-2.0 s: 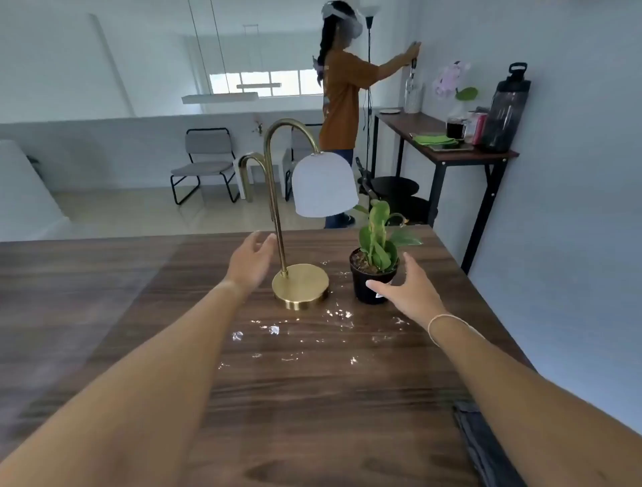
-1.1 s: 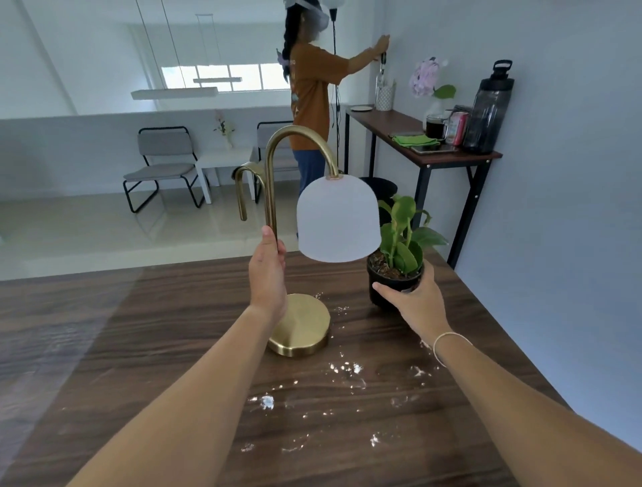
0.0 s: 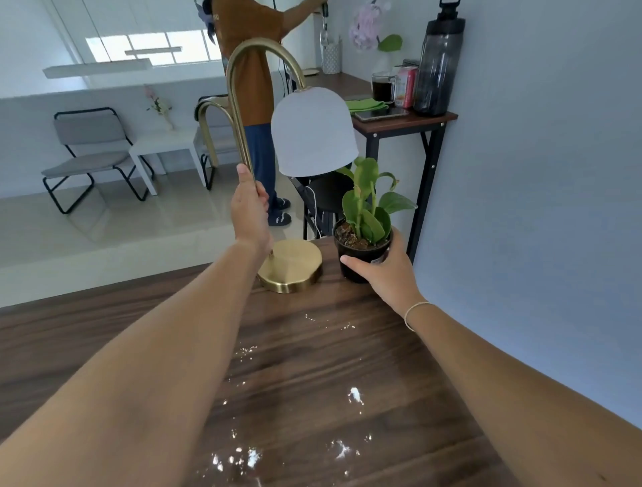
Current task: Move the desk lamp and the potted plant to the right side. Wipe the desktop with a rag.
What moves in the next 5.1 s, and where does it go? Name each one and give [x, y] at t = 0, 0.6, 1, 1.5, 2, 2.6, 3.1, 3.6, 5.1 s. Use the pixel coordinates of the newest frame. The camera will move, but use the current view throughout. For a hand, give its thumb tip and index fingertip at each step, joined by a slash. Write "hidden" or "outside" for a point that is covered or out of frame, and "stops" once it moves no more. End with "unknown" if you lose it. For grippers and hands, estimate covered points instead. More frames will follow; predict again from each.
dark gray rag: hidden hidden hidden hidden hidden outside [158, 430] outside outside
left hand: [244, 166]/[263, 194] [177, 188]/[222, 194] [124, 301]/[195, 293] outside outside outside/[8, 450] outside/[15, 446] outside/[12, 447] outside
right hand: [341, 258]/[374, 223] [354, 269]/[412, 226] [405, 411]/[461, 342] outside outside [285, 396]/[324, 348] [212, 361]/[202, 334] [150, 435]/[124, 410] [68, 445]/[61, 411]

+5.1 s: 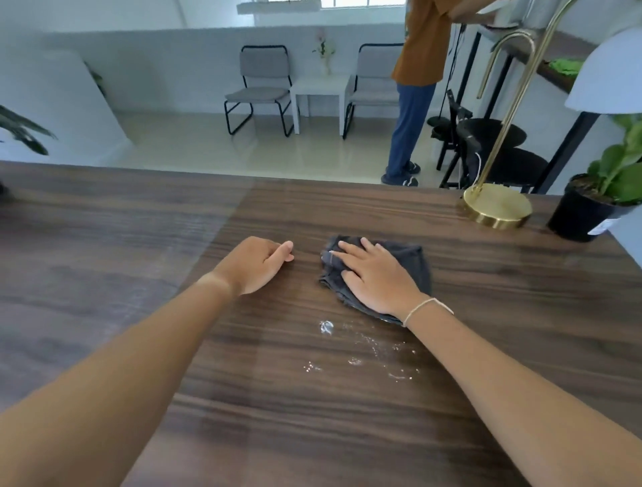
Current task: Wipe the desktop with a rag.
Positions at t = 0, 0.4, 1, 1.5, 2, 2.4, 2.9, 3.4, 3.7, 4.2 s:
dark gray rag: [376, 277] [426, 294] [436, 332] [418, 307] [391, 309] [415, 385] [540, 356] outside outside [340, 425]
left hand: [288, 243]/[294, 260] [267, 291]/[275, 285] [232, 334]/[249, 310] [226, 324]/[251, 306] [229, 320]/[250, 303] [276, 339]/[290, 319] [324, 357]/[338, 336] [319, 391]/[329, 361] [281, 412]/[304, 385] [210, 388]/[240, 368]
right hand: [343, 267]/[332, 248] [379, 284]/[367, 262] [376, 327]/[370, 296] [362, 299]/[353, 275] [345, 314]/[324, 294] [357, 413]/[345, 366] [510, 354]/[499, 320] outside outside/[624, 424] outside/[267, 436]

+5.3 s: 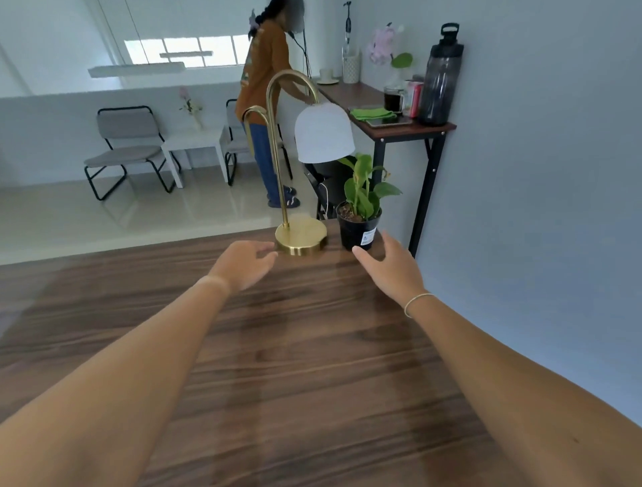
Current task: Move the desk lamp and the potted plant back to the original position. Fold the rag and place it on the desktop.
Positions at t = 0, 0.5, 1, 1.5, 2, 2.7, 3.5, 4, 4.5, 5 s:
brass desk lamp with white shade: [323, 135] [322, 133] [325, 133] [273, 162] [228, 202] [221, 198] stops
green plant in black pot: [361, 206] [357, 203] [358, 204] [337, 226] [338, 270] stops
dark gray rag: hidden hidden hidden hidden outside outside outside outside outside [203, 381]
left hand: [276, 254]/[276, 243] [286, 211]/[284, 206] [282, 194]/[291, 199] [224, 229]/[235, 235] [173, 280]/[190, 283] [157, 352]/[161, 328] outside outside outside/[82, 482] [79, 453]/[93, 450]
right hand: [352, 244]/[375, 228] [339, 235]/[363, 221] [341, 232]/[369, 217] [319, 261]/[349, 237] [321, 310]/[351, 274] [334, 369]/[372, 318] [339, 482]/[357, 409] outside/[317, 422] outside [211, 461]/[215, 461]

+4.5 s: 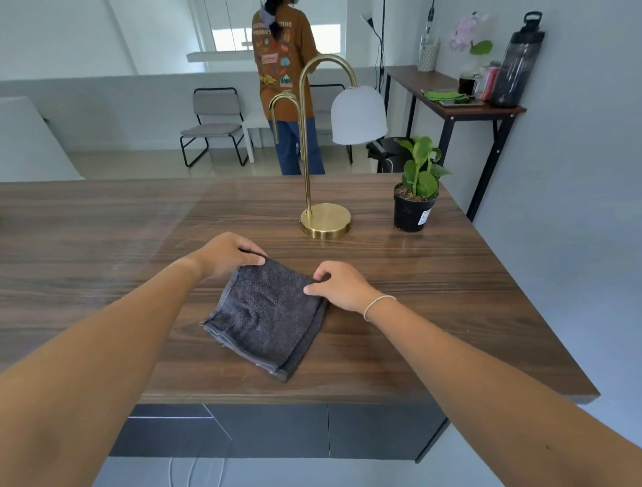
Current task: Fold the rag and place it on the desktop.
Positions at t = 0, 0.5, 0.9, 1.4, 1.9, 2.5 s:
dark gray rag: [267, 314] [321, 239] [324, 292] [318, 293] [412, 303] [264, 299]
left hand: [264, 261]/[269, 260] [287, 225]/[295, 224] [296, 263]/[296, 260] [355, 295]/[355, 274] [476, 312]/[461, 282] [302, 300]/[296, 274]
right hand: [302, 289]/[315, 287] [352, 236]/[358, 230] [367, 263]/[365, 261] [451, 267]/[444, 261] [524, 291]/[514, 287] [478, 289]/[477, 273]

